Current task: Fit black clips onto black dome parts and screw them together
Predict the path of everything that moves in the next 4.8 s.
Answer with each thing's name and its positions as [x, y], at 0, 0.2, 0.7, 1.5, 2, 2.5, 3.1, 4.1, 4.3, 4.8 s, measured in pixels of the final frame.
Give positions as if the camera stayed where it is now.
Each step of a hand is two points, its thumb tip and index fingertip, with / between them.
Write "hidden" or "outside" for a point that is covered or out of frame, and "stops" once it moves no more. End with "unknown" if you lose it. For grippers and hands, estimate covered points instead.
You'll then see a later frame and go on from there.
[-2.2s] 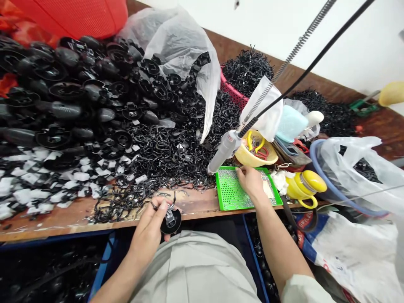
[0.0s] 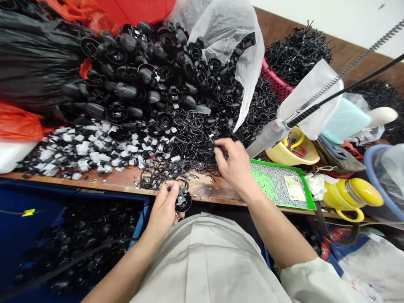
black dome part: [182, 201] [187, 200] [186, 200] [192, 200] [193, 198] [193, 201] [196, 193] [202, 198] [199, 200] [199, 196]
left hand: [179, 186]/[180, 189] [183, 185]/[184, 189] [175, 183]/[187, 187] [199, 202]/[197, 192] [197, 206]/[193, 182] unknown
right hand: [215, 155]/[212, 149] [208, 180]/[207, 178] [210, 186]/[211, 171] [198, 212]/[193, 188] [201, 211]/[200, 197] [203, 201]/[197, 197] [203, 190]/[203, 196] [209, 178]/[205, 173] [217, 174]/[213, 167] [202, 217]/[203, 194]

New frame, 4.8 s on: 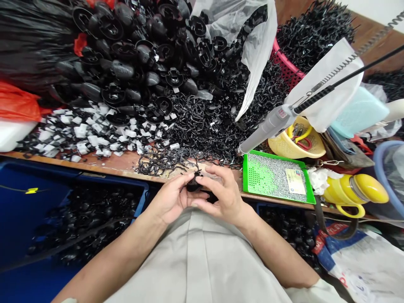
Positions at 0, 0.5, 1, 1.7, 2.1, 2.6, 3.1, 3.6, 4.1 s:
black dome part: [194, 183] [194, 188] [202, 187] [198, 174] [196, 185] [203, 191] [190, 175] [157, 165] [175, 169]
thin black clip: hidden hidden hidden hidden hidden [210, 173] [223, 169] [181, 169] hidden
left hand: [196, 178]/[199, 174] [199, 183]/[199, 177] [211, 193]/[208, 181] [201, 184]/[197, 161] [204, 191]/[207, 175] [204, 198]/[208, 181] [196, 182]/[184, 155] [162, 166]/[151, 158] [180, 168]/[171, 162]
right hand: [197, 203]/[199, 180] [194, 199]/[195, 189] [213, 170]/[212, 177] [207, 191]/[208, 169] [206, 184]/[203, 176] [207, 190]/[209, 194] [238, 165]/[232, 166] [194, 171]/[191, 169] [216, 174]/[215, 175]

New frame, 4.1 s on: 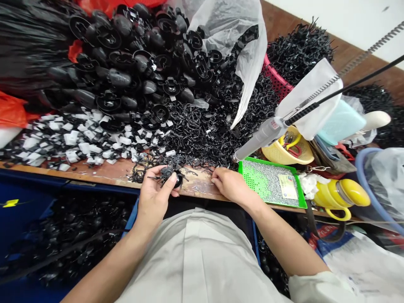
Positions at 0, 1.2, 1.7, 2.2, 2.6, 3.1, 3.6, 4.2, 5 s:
black dome part: [172, 178] [201, 180] [206, 180] [228, 178] [229, 182] [227, 182] [227, 181] [242, 184] [242, 186]
grey electric screwdriver: [259, 139] [259, 139] [259, 139] [281, 122] [273, 146] [265, 153] [264, 152] [302, 148] [338, 152]
left hand: [177, 177]/[167, 170] [209, 175]/[200, 173] [211, 173]/[202, 172] [236, 174]/[226, 172] [237, 175]/[227, 173] [236, 176]/[227, 174] [236, 176]/[227, 172] [245, 171]/[238, 177] [245, 172]/[238, 178]
right hand: [212, 181]/[212, 182] [208, 183]/[207, 183] [239, 177]/[246, 161] [256, 143]/[258, 130] [248, 155]/[248, 146] [243, 161]/[243, 152] [239, 161]/[242, 156] [278, 153]/[282, 145] [294, 154]/[287, 150]

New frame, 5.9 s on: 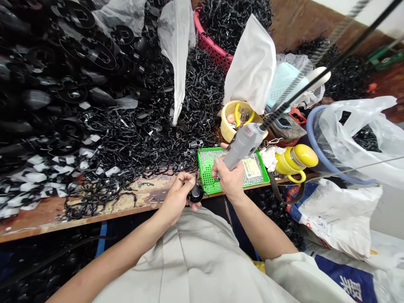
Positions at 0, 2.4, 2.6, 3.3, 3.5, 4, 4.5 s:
grey electric screwdriver: [241, 147] [205, 155] [198, 151] [186, 137] stops
right hand: [217, 160]/[222, 148] [190, 166]/[198, 153] [180, 165]/[192, 148] [195, 164]/[203, 150] [196, 163]/[203, 152] [184, 175]/[184, 168] [171, 202]/[172, 200]

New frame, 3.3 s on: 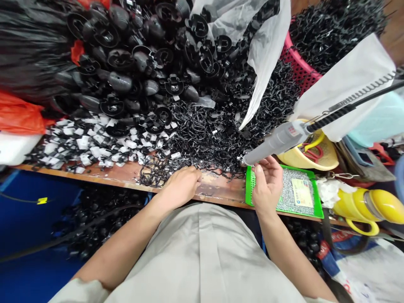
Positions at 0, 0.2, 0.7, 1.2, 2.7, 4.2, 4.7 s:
left hand: [198, 185]/[198, 186] [203, 191]/[200, 183] [205, 182]/[204, 176] [201, 189]/[200, 180] [167, 163]/[167, 162] [197, 169]/[201, 167] [199, 165]/[197, 156]
right hand: [259, 168]/[268, 158] [259, 168]/[267, 159] [244, 175]/[245, 169] [218, 195]/[219, 193] [210, 192]/[209, 188] [207, 163]/[207, 163] [207, 179]/[202, 176]

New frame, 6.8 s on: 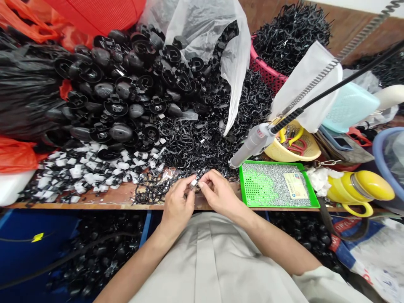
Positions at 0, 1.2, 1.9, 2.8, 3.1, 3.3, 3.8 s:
small black and white clip: [195, 182] [198, 188] [192, 189] [212, 184] [198, 198] [189, 206] [190, 184]
black dome part: hidden hidden hidden [214, 187] [195, 222] [190, 216] [194, 192]
left hand: [194, 190]/[196, 178] [201, 194]/[198, 185] [195, 193]/[198, 183] [207, 179]/[209, 175] [205, 219]/[200, 213] [198, 210]/[194, 204] [197, 188]/[191, 181]
right hand: [202, 184]/[202, 187] [203, 186]/[203, 190] [196, 188]/[194, 187] [212, 198]/[215, 184] [201, 228]/[195, 214] [212, 207]/[207, 198] [212, 180]/[213, 184]

